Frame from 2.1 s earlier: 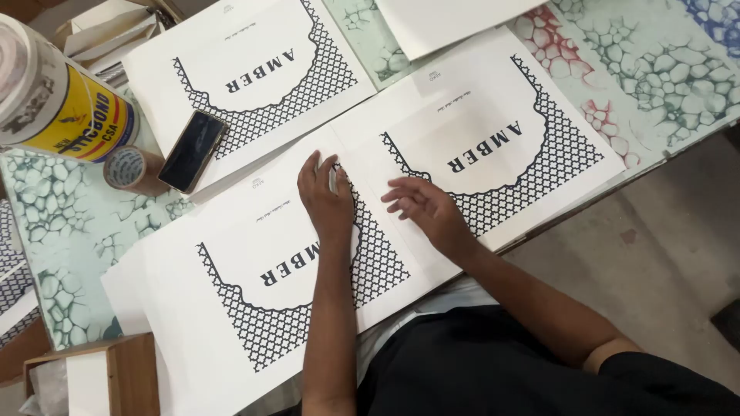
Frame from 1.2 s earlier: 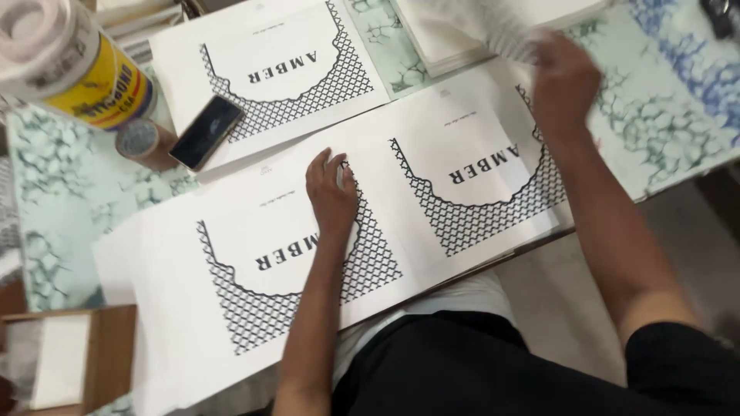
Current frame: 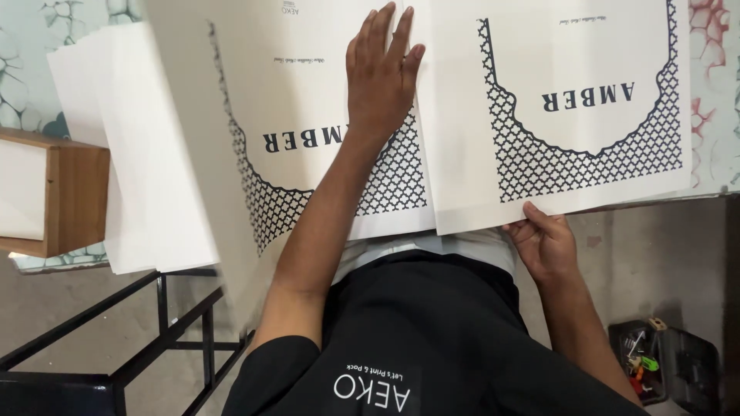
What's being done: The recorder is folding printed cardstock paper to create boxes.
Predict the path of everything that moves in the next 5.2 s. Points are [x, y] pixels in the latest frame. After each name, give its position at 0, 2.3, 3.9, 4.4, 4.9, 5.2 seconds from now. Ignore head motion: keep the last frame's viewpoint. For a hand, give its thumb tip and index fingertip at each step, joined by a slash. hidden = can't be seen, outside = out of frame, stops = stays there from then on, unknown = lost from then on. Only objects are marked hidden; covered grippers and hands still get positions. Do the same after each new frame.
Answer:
white AMBER printed sheet: [561, 92] [554, 143] [542, 139] [549, 131] [566, 95] [562, 76]
white AMBER printed sheet: [301, 121] hidden hidden [280, 147] [293, 109] [287, 127]
right hand: [530, 204]/[522, 195] [438, 220]/[447, 194] [429, 223]/[429, 197] [426, 209]/[445, 198] [413, 197]/[445, 190] [416, 202]/[445, 191]

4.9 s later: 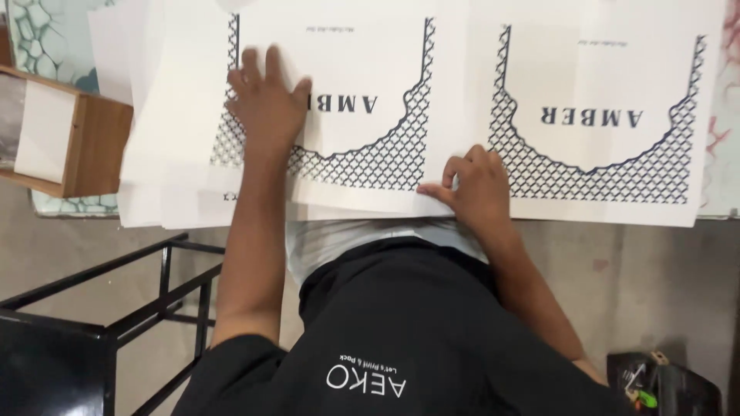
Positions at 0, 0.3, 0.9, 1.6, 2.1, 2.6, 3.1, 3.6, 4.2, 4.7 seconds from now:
white AMBER printed sheet: [578, 98] [576, 80] [611, 85] [611, 85] [611, 85] [611, 85] [611, 85] [611, 85] hidden hidden
white AMBER printed sheet: [312, 92] [304, 108] [317, 108] [317, 108] hidden hidden hidden hidden hidden hidden
white AMBER printed sheet: hidden hidden outside outside [347, 105] [313, 111] [310, 106] stops
white AMBER printed sheet: hidden hidden hidden outside outside outside outside [616, 29] [596, 105] [578, 97]
left hand: [307, 82]/[271, 51] [284, 131]/[245, 102] [317, 60]/[295, 38] outside [302, 211]/[321, 193] [318, 207]/[315, 195] [448, 59]/[450, 41] [438, 50]/[438, 22] [429, 43]/[423, 17] [445, 55]/[431, 26]
right hand: [419, 189]/[451, 185] [421, 194]/[451, 186] [384, 150]/[406, 100] [389, 142]/[409, 94] [406, 143]/[431, 111] [436, 133]/[446, 93] [615, 22]/outside unknown

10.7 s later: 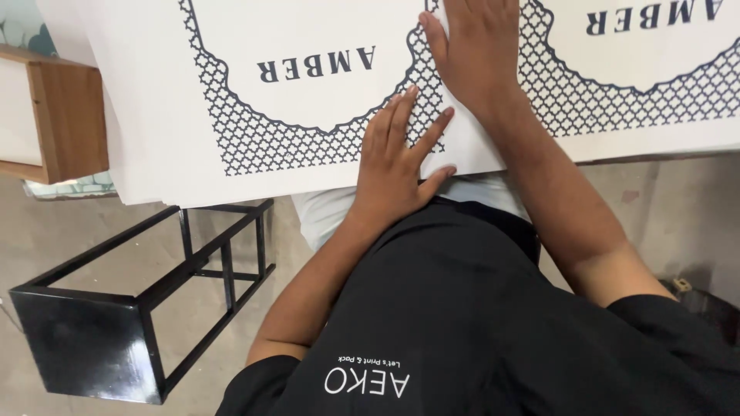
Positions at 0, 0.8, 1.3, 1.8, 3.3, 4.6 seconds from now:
white AMBER printed sheet: hidden hidden hidden hidden [308, 31] [303, 49]

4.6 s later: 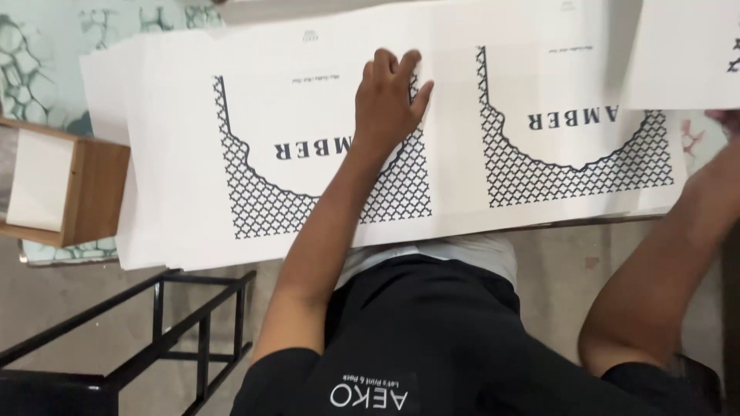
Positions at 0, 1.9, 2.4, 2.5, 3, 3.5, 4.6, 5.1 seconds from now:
white AMBER printed sheet: [688, 52] [563, 132] [554, 155] [553, 158] [554, 159] [538, 156] [549, 141] [549, 141]
right hand: [704, 112]/[687, 110] [527, 213]/[518, 207] [508, 218]/[500, 229] [506, 218]/[498, 228] [510, 223]/[499, 237] [429, 230]/[434, 204] stops

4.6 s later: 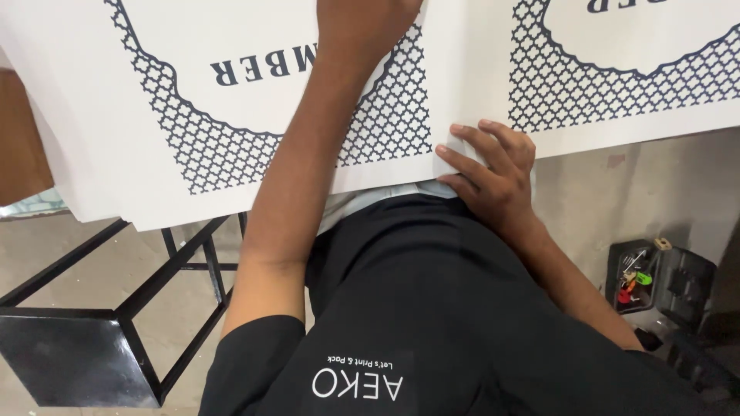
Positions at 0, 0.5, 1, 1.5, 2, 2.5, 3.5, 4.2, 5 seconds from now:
white AMBER printed sheet: hidden hidden hidden hidden hidden outside outside outside [271, 36]
right hand: [436, 177]/[440, 149] [441, 178]/[441, 151] [442, 178]/[441, 150] [421, 101]/[428, 53] [376, 54]/outside [377, 17]/outside [369, 13]/outside [373, 17]/outside outside

